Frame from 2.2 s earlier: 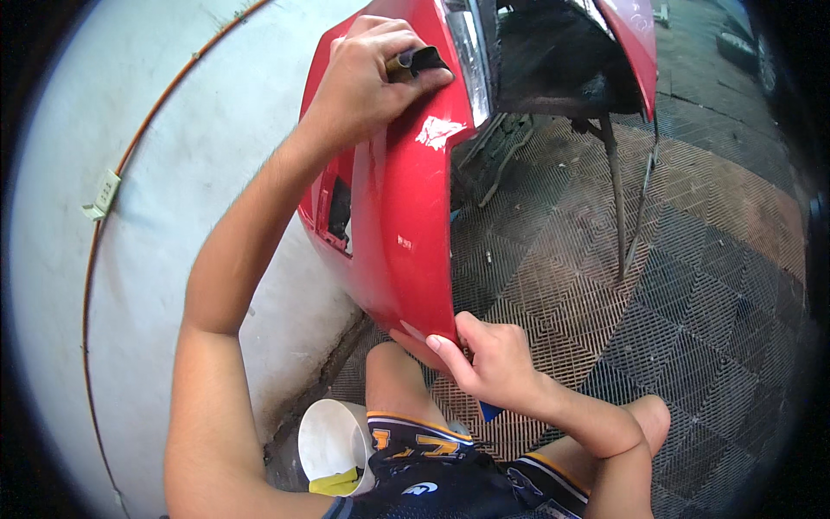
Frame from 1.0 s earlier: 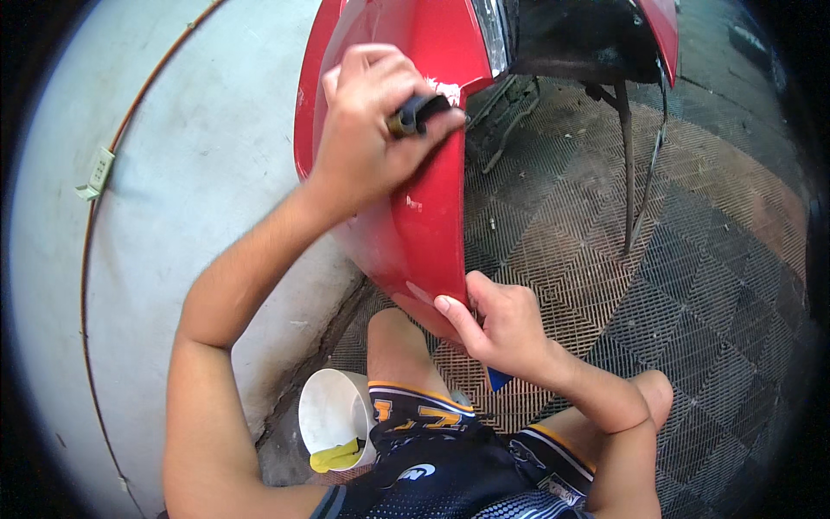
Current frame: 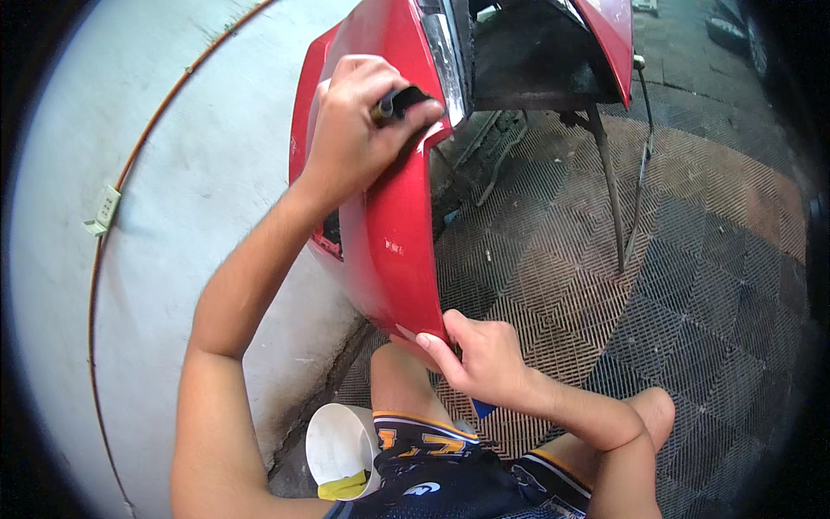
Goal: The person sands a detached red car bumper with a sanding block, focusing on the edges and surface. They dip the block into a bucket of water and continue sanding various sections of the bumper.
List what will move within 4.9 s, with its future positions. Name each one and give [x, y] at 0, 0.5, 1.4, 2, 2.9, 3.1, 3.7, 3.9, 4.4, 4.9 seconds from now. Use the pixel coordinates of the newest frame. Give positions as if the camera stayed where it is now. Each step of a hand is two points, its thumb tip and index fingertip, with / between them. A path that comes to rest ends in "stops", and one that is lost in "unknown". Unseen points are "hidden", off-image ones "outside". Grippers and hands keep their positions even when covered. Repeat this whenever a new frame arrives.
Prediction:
dark sandpaper-wrapped sanding block: [397, 104] outside [372, 438] hidden hidden hidden [403, 310] [391, 342] [351, 334] [343, 417]
multicolored layered foam block: [482, 407] [484, 406] [510, 429] hidden hidden hidden hidden hidden hidden hidden
left hand: [434, 104]/[407, 91] [409, 0]/[393, 6] [371, 426]/[373, 429] [425, 459]/[422, 457] [447, 376]/[458, 374] [431, 339]/[447, 339] [401, 309]/[422, 313] [390, 344]/[411, 348] [344, 344]/[368, 338] [337, 417]/[354, 419]
right hand: [426, 338]/[446, 337] [425, 338]/[449, 337] [495, 384]/[515, 387] outside unknown

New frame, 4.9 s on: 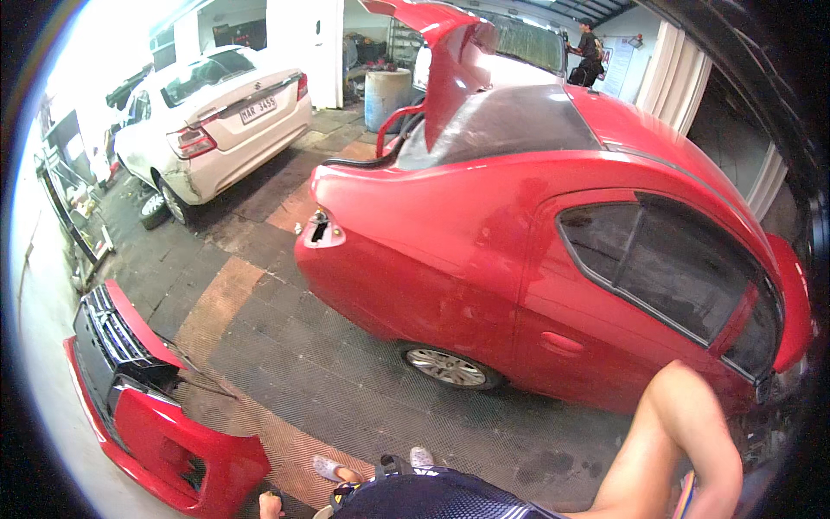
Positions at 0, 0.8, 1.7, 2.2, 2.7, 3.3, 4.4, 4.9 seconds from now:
dark sandpaper-wrapped sanding block: [275, 497] outside outside outside outside outside [137, 444] [138, 431]
multicolored layered foam block: [686, 497] [517, 469] [361, 369] [248, 346] [255, 379] [196, 360] [112, 328] [112, 322]
left hand: [274, 498]/[276, 494] outside outside outside outside outside [129, 424]/[136, 444] [136, 425]/[145, 445]
right hand: [618, 513]/[616, 471] [505, 460]/[507, 465] [337, 367]/[343, 365] [235, 368]/[242, 363] [244, 392]/[249, 385] [183, 365]/[185, 364] [99, 355]/[93, 339] [99, 351]/[93, 335]

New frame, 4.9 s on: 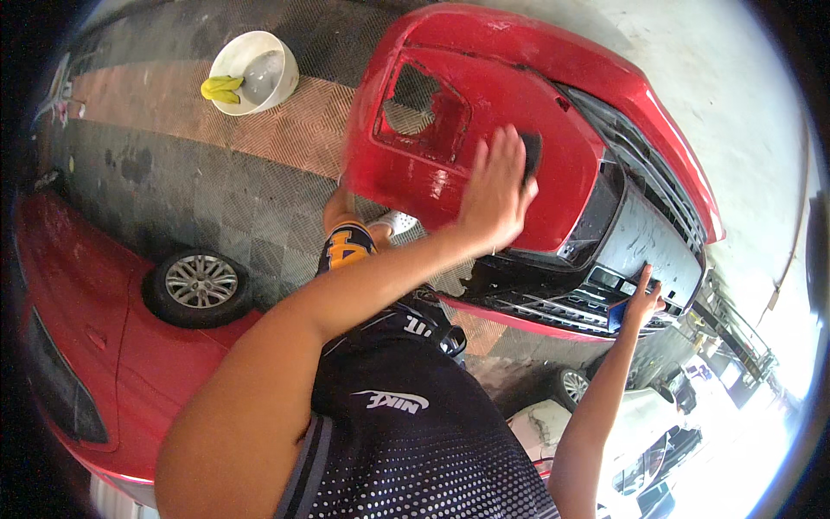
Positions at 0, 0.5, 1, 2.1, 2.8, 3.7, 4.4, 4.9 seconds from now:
dark sandpaper-wrapped sanding block: [528, 156] [510, 122] [532, 130] [475, 98] [472, 73] [651, 190] [658, 164] [653, 168]
multicolored layered foam block: [617, 315] [617, 313] [616, 311] [597, 348] [530, 344] [591, 344] [604, 338] [589, 335]
red car bumper with black grille: [610, 214] [610, 214] [610, 214] [610, 214] [610, 214] [608, 238] [634, 224] [625, 222]
left hand: [532, 168]/[511, 127] [520, 144]/[498, 106] [538, 164]/[532, 120] [491, 120]/[465, 90] [485, 90]/[461, 66] [657, 199]/[658, 181] [659, 171]/[658, 160] [656, 173]/[655, 162]
right hand: [647, 266]/[661, 281] [646, 266]/[661, 280] [647, 264]/[662, 279] [633, 320]/[624, 330] [566, 322]/[542, 327] [618, 337]/[604, 326] [633, 329]/[625, 317] [619, 327]/[611, 319]

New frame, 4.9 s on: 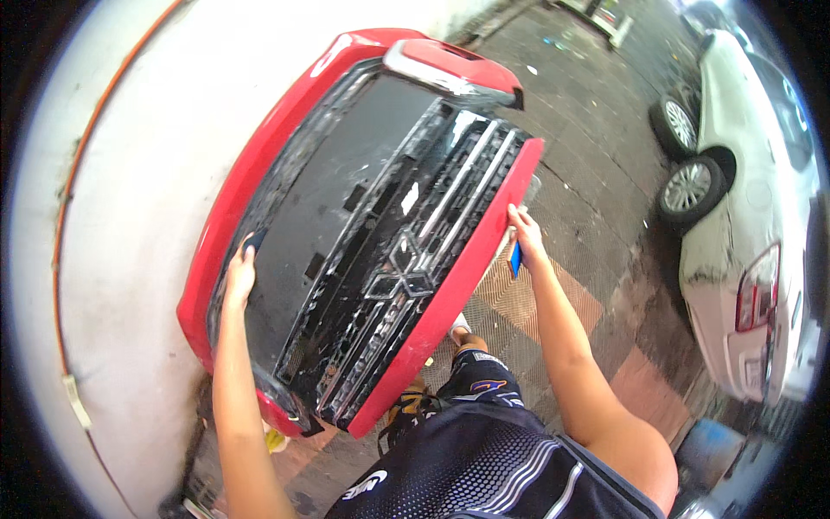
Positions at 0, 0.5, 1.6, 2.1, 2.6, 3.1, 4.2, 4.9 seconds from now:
dark sandpaper-wrapped sanding block: [253, 243] [256, 355] [254, 384] [234, 380] [224, 381] [246, 376] [246, 414] [278, 447]
multicolored layered foam block: [515, 257] [458, 292] [393, 235] [390, 229] [392, 229] [381, 249] [392, 231] [398, 398]
red car bumper with black grille: [344, 227] [317, 271] stops
left hand: [252, 244]/[254, 232] [254, 364]/[249, 351] [261, 389]/[243, 383] [241, 383]/[233, 379] [234, 382]/[225, 379] [258, 386]/[238, 373] [245, 418]/[244, 406] [284, 444]/[284, 442]
right hand: [512, 208]/[509, 210] [427, 238]/[427, 223] [326, 211]/[329, 171] [327, 206]/[327, 170] [334, 206]/[330, 171] [322, 219]/[323, 182] [331, 209]/[330, 171] [362, 352]/[366, 329]

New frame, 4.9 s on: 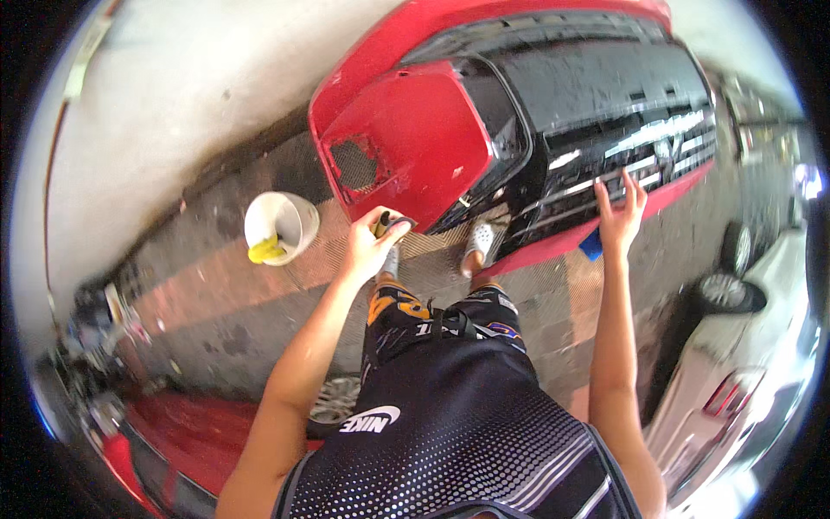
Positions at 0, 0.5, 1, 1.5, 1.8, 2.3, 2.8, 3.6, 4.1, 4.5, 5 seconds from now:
dark sandpaper-wrapped sanding block: [388, 224] [398, 273] [379, 232] [397, 218] [401, 214] [418, 202] [415, 212] [401, 219] [468, 146] [431, 183] [444, 162]
multicolored layered foam block: [593, 244] [394, 342] [412, 307] [433, 249] [433, 249] [433, 244] stops
left hand: [408, 224]/[402, 223] [408, 276]/[407, 262] [394, 237]/[390, 230] [407, 221]/[403, 218] [413, 214]/[407, 211] [425, 207]/[418, 207] [422, 214]/[418, 217] [416, 212]/[411, 216] [481, 158]/[474, 144] [445, 189]/[434, 182] [459, 169]/[449, 161]
right hand: [602, 183]/[626, 169] [406, 288]/[410, 262] [436, 261]/[438, 250] [454, 219]/[440, 210] stops

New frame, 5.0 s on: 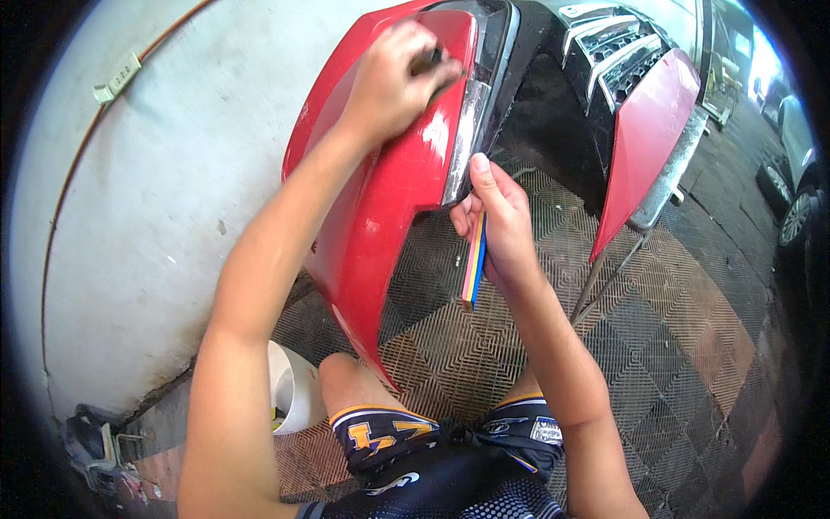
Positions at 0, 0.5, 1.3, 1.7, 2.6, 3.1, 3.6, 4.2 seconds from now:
dark sandpaper-wrapped sanding block: [429, 61] [398, 167] [352, 314] [375, 296] [378, 341] [299, 326] [294, 309] [400, 215]
multicolored layered foam block: [473, 259] [490, 254] [498, 246] [507, 245] [518, 242] [441, 406] [419, 405] [447, 397]
left hand: [458, 69]/[437, 59] [423, 178]/[406, 165] [378, 303]/[362, 293] [385, 286]/[375, 280] [388, 327]/[380, 322] [303, 317]/[301, 318] [299, 316]/[300, 301] [417, 266]/[381, 217]
right hand: [484, 153]/[458, 179] [492, 150]/[472, 176] [502, 143]/[483, 170] [511, 146]/[486, 167] [510, 147]/[495, 169] [417, 357]/[424, 347] [397, 361]/[403, 353] [413, 368]/[410, 346]

